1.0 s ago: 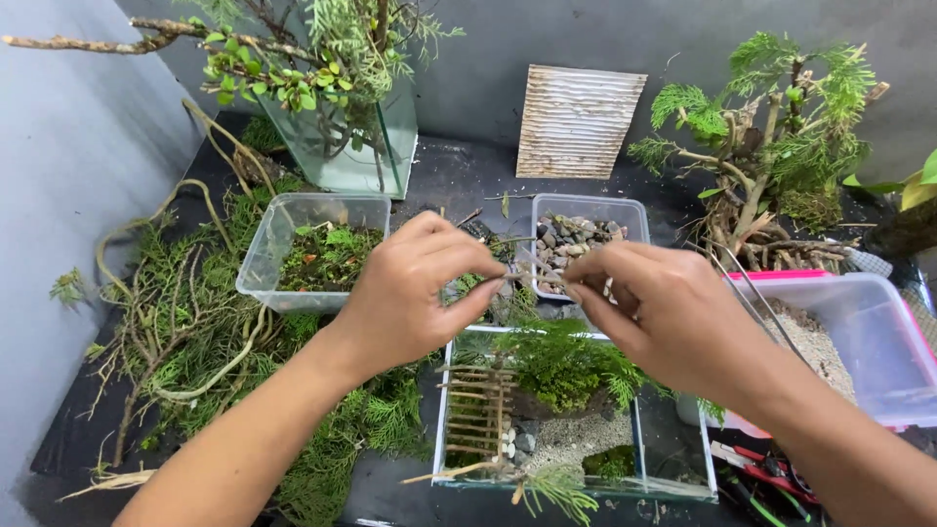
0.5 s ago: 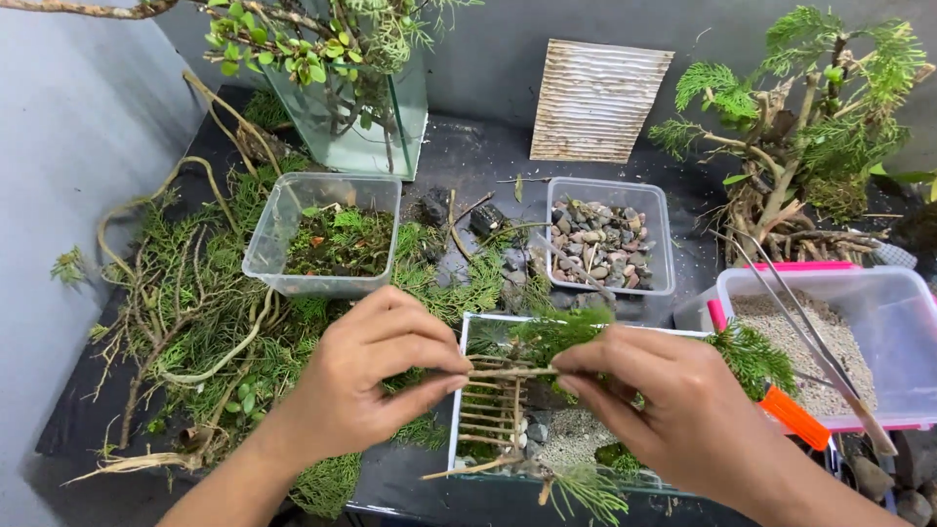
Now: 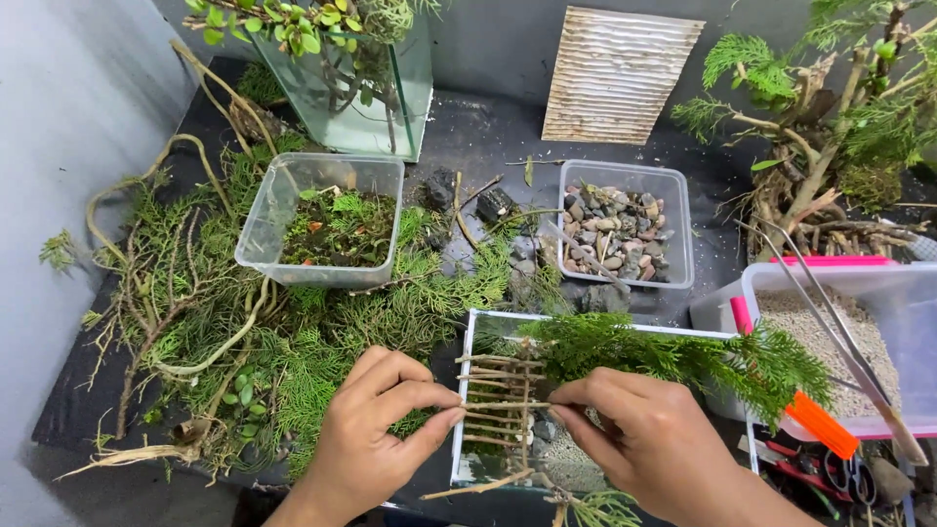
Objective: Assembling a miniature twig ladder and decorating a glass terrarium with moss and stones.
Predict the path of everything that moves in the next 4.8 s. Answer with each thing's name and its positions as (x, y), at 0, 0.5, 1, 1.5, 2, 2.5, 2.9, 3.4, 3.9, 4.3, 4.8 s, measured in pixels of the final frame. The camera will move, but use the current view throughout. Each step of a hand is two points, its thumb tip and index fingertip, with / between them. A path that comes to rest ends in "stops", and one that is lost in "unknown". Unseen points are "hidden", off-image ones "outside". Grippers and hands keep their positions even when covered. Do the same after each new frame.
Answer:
short brown twig: (505, 405) (499, 394) (504, 378) (500, 372) stops
slightly curved twig: (493, 419) (493, 419) (493, 419) (493, 419) (493, 419) (493, 419) (493, 419) (493, 419) (499, 397) stops
left hand: (463, 410)/(452, 401) (459, 405)/(452, 391) (457, 385)/(451, 381) (457, 382)/(451, 380) (450, 386)/(446, 374) (449, 388)/(450, 372) (447, 396)/(446, 384) (455, 411)/(449, 396) (462, 405)/(451, 410) (461, 394)/(450, 399) (461, 394)/(452, 397)
right hand: (553, 416)/(553, 406) (545, 407)/(546, 395) (556, 398)/(558, 381) (551, 394)/(556, 383) (552, 393)/(553, 361) (553, 395)/(555, 365) (556, 401)/(554, 388) (556, 406)/(550, 392) (543, 416)/(541, 406) stops

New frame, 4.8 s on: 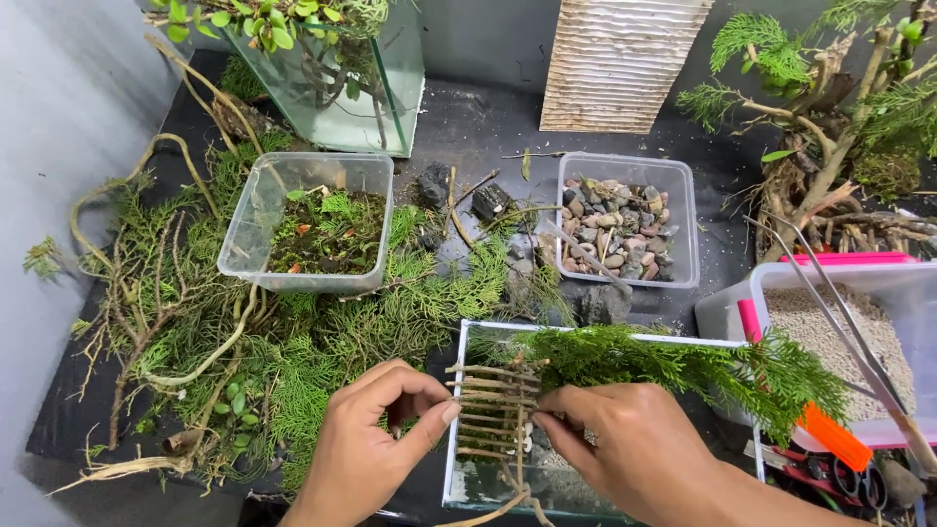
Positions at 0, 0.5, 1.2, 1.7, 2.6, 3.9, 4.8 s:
thin brown twig: hidden hidden hidden hidden hidden (501, 400) (486, 412)
left hand: (454, 407)/(445, 410) (440, 400)/(436, 404) (422, 351)/(425, 349) (424, 331)/(429, 333) (396, 335)/(402, 335) (454, 421)/(459, 394) (446, 426)/(435, 417)
right hand: (540, 423)/(544, 414) (555, 431)/(561, 420) (646, 230)/(613, 225) (636, 212)/(639, 215) (628, 206)/(635, 205) (551, 419)/(551, 407) (528, 428)/(536, 417)

